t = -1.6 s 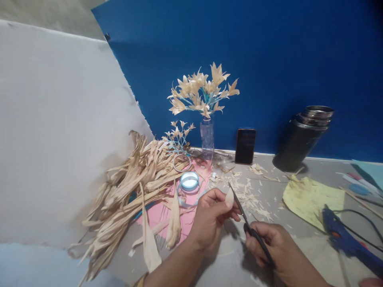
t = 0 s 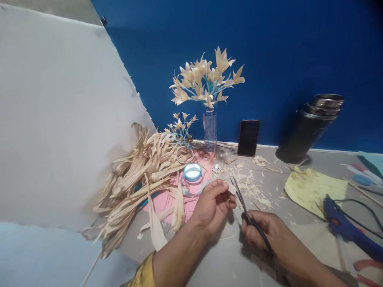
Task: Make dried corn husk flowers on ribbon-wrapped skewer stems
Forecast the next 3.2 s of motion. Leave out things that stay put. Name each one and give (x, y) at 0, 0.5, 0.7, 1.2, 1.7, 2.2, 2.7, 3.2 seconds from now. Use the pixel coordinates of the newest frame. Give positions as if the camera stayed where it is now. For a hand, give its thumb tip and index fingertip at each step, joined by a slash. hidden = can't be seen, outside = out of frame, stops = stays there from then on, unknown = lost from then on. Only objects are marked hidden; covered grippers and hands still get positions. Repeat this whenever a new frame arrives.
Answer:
black-handled scissors: (246, 212) (246, 213) (259, 202) (266, 197) (249, 209) stops
small corn husk petal piece: (231, 188) (230, 189) (237, 192) (246, 196) (238, 190) stops
left hand: (233, 185)/(224, 187) (232, 185)/(223, 188) (240, 192)/(230, 190) (251, 202)/(241, 201) (244, 195)/(236, 197) stops
right hand: (238, 229)/(250, 238) (239, 227)/(256, 240) (242, 214)/(248, 217) (252, 203)/(254, 212) (239, 218)/(251, 236) (240, 218)/(252, 238) (239, 217)/(250, 236) (235, 218)/(249, 235)

